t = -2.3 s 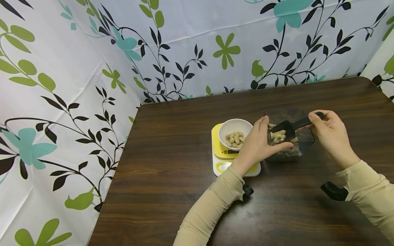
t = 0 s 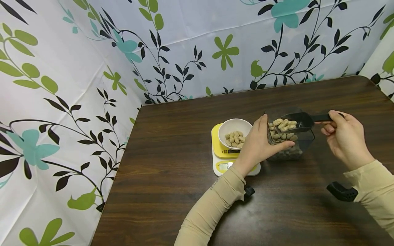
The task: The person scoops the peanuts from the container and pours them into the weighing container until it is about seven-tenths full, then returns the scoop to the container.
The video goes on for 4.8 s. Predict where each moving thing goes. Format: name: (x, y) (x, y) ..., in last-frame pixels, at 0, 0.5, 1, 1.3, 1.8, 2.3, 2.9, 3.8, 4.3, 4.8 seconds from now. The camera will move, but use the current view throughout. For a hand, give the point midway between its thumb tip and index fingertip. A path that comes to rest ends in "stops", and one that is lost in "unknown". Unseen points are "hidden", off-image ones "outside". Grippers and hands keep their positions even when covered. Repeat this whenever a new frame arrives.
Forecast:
black plastic scoop: (305, 120) (295, 108) (268, 110) (262, 113) (260, 114) (261, 115) (278, 105) (299, 117) (296, 122) (290, 125)
scoopful of peanuts: (284, 124) (273, 112) (250, 117) (247, 123) (237, 135) (237, 135) hidden hidden hidden hidden
left hand: (275, 127) (261, 118) (239, 123) (235, 129) (234, 131) (234, 131) (247, 124) (276, 127) (276, 128) unknown
right hand: (325, 112) (314, 98) (283, 98) (274, 101) (273, 101) (272, 102) (295, 89) (309, 102) (301, 107) (294, 113)

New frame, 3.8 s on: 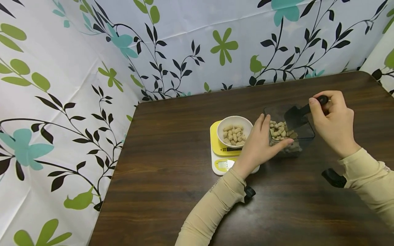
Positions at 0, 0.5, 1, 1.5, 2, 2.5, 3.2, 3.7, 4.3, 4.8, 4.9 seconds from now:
black plastic scoop: (300, 114) (296, 119) (290, 122) (294, 126) (293, 123) (294, 124) (291, 125) stops
right hand: (310, 98) (302, 104) (294, 110) (302, 114) (302, 106) (302, 112) (296, 116) (295, 116) (300, 118) stops

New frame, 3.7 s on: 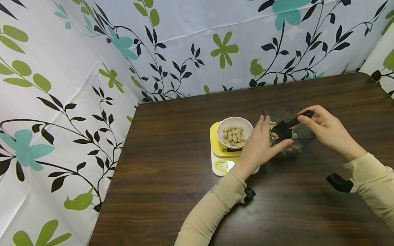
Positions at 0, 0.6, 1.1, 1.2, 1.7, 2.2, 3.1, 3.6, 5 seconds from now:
black plastic scoop: (288, 126) (290, 127) (288, 125) (288, 125) (289, 123) (289, 119) (299, 128) (301, 126) (267, 111)
scoopful of peanuts: hidden hidden (273, 131) (273, 132) (271, 130) (271, 124) (276, 130) (278, 127) (246, 115)
right hand: (294, 118) (298, 120) (299, 118) (299, 118) (301, 116) (301, 113) (317, 122) (320, 121) (285, 104)

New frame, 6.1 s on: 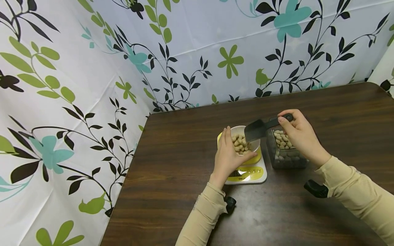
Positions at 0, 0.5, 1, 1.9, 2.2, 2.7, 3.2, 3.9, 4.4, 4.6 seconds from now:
black plastic scoop: (265, 127) (265, 126) (270, 120) (303, 117) (302, 121) (297, 125) (297, 126) (299, 129) (295, 131) (296, 132)
left hand: (238, 139) (238, 139) (242, 135) (276, 129) (279, 132) unknown
right hand: (275, 116) (275, 116) (282, 109) (311, 104) (302, 111) (290, 122) (296, 118) (307, 116) (305, 122) (305, 122)

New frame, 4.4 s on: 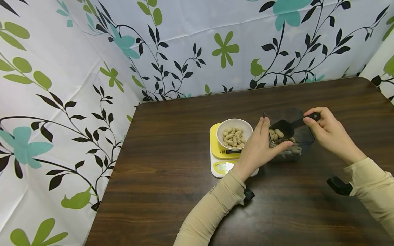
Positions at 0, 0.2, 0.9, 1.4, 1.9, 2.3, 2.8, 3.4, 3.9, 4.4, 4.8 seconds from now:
black plastic scoop: (291, 126) (291, 127) (292, 129) (293, 126) (294, 126) (297, 126) (303, 126) (306, 124) (302, 113) (278, 109) (263, 113)
scoopful of peanuts: (276, 135) (276, 137) (277, 138) (276, 134) (277, 133) (279, 132) (282, 131) (284, 129) (280, 120) (258, 115) (246, 120)
right hand: (301, 117) (301, 117) (304, 118) (305, 116) (308, 114) (313, 116) (321, 117) (325, 115) (322, 103) (296, 97) (279, 101)

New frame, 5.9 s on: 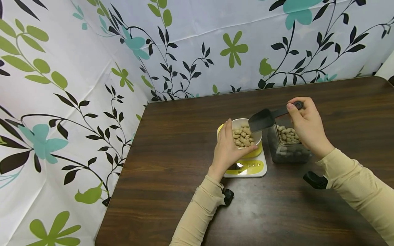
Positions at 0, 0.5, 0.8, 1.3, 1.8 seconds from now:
black plastic scoop: (271, 116) (271, 116) (271, 115) (293, 104) (307, 114)
left hand: (239, 132) (239, 132) (240, 130) (259, 121) (283, 126)
right hand: (284, 104) (284, 104) (285, 102) (314, 88) (329, 97)

